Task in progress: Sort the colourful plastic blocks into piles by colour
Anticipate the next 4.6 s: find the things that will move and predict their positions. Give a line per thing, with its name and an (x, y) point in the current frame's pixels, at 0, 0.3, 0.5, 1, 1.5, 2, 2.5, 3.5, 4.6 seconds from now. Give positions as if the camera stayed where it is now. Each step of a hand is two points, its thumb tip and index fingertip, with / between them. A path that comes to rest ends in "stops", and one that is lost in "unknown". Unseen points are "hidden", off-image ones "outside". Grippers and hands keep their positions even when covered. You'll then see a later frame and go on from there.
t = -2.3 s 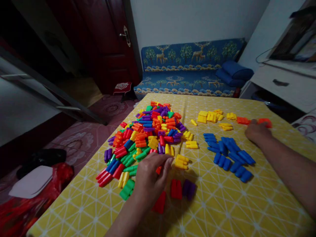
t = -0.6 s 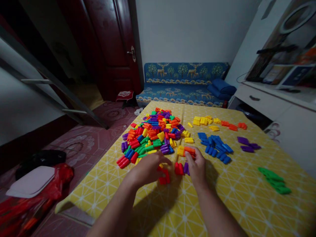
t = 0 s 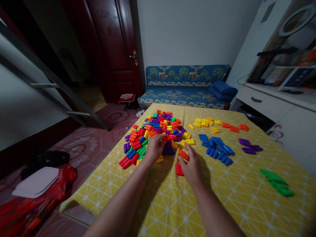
orange ridged block: (184, 155) (183, 159) (182, 159) (179, 160) hidden hidden hidden hidden hidden
bunch of red blocks: hidden hidden hidden hidden hidden (187, 151) (190, 151) (180, 151) (187, 153)
left hand: (165, 141)/(168, 136) (136, 148)/(135, 143) (137, 161)/(134, 150) (150, 155)/(155, 150) (169, 140)/(169, 134) (164, 137)/(166, 132) (169, 140)/(168, 134) (180, 150)/(180, 149) (172, 148)/(178, 139)
right hand: (182, 155)/(184, 143) (179, 155)/(177, 150) (179, 156)/(176, 150) (175, 158)/(173, 151) (178, 161)/(172, 149) (184, 149)/(183, 147) (186, 148)/(188, 143) (184, 150)/(183, 144) (184, 151)/(182, 146)

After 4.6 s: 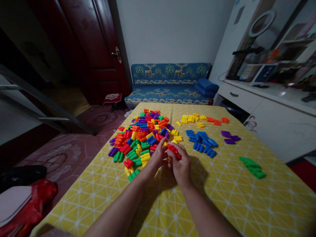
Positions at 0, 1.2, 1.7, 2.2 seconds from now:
bunch of red blocks: (173, 151) (250, 173) (254, 172) (254, 172)
left hand: (159, 148)/(165, 138) (166, 149)/(167, 139) (168, 150)/(169, 139) (165, 147)/(167, 139)
right hand: (171, 150)/(169, 145) (246, 174)/(245, 164) (234, 142)/(235, 133) (222, 130)/(219, 127)

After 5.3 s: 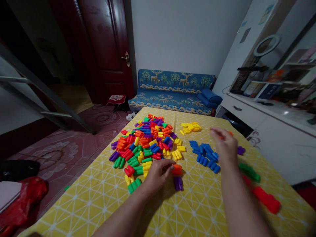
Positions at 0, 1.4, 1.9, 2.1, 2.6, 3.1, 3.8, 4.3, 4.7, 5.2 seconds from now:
orange ridged block: (177, 170) (177, 170) (177, 170) (177, 170) (177, 169) (176, 168) (172, 166) (171, 166) (172, 163) (171, 161)
yellow plastic blocks: (181, 149) (176, 145) (191, 135) (196, 132) (203, 132) stops
bunch of orange blocks: hidden hidden hidden hidden hidden hidden hidden (126, 144) (149, 147) (155, 154)
left hand: (175, 166)/(177, 165) (174, 167)/(178, 167) (174, 167)/(179, 166) (174, 168)/(179, 166) (174, 169)/(179, 168) (159, 156)/(161, 156) (130, 145)/(121, 137) (132, 143)/(126, 139) (153, 152)/(153, 142) (158, 160)/(160, 147)
right hand: (212, 132)/(212, 129) (181, 149)/(174, 139) unknown

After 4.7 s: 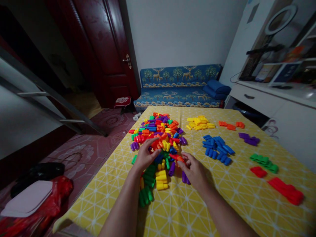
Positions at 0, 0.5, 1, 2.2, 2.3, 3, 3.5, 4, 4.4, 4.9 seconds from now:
orange ridged block: (179, 158) (179, 156) (182, 157) (199, 154) (197, 156) (193, 160) hidden hidden hidden hidden
purple plastic block: (186, 178) (186, 178) (186, 178) (186, 178) (186, 178) (184, 159) (184, 159) hidden hidden hidden
bunch of orange blocks: (156, 144) (162, 150) (175, 164) (167, 149) (177, 162) (179, 167) (174, 157) stops
left hand: (160, 148)/(159, 139) (166, 155)/(166, 143) (174, 171)/(187, 161) (165, 148)/(167, 146) (175, 158)/(178, 158) (180, 163)/(180, 163) (176, 154)/(176, 153) (175, 153)/(176, 151) (175, 154)/(175, 149) (174, 154)/(174, 148)
right hand: (181, 161)/(180, 154) (179, 163)/(178, 150) (182, 160)/(181, 151) (199, 152)/(200, 150) (199, 152)/(198, 151) (192, 160)/(186, 148) (188, 162)/(181, 150) (186, 158)/(183, 154) (187, 158)/(183, 156) (185, 158)/(181, 149)

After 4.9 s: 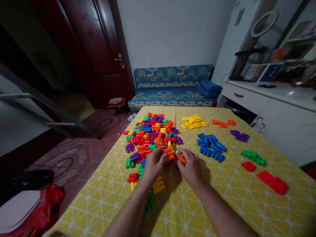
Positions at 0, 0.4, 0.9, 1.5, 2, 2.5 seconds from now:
bunch of orange blocks: (171, 155) (173, 159) (178, 159) (188, 157) (181, 159) (181, 163)
left hand: (169, 154)/(169, 148) (172, 157)/(172, 148) (173, 158)/(175, 147) (142, 154)/(147, 143) (179, 161)/(177, 147) (181, 164)/(179, 147)
right hand: (181, 158)/(176, 149) (173, 161)/(168, 151) (176, 160)/(172, 153) (186, 155)/(185, 149) (187, 152)/(180, 150) (184, 153)/(177, 151)

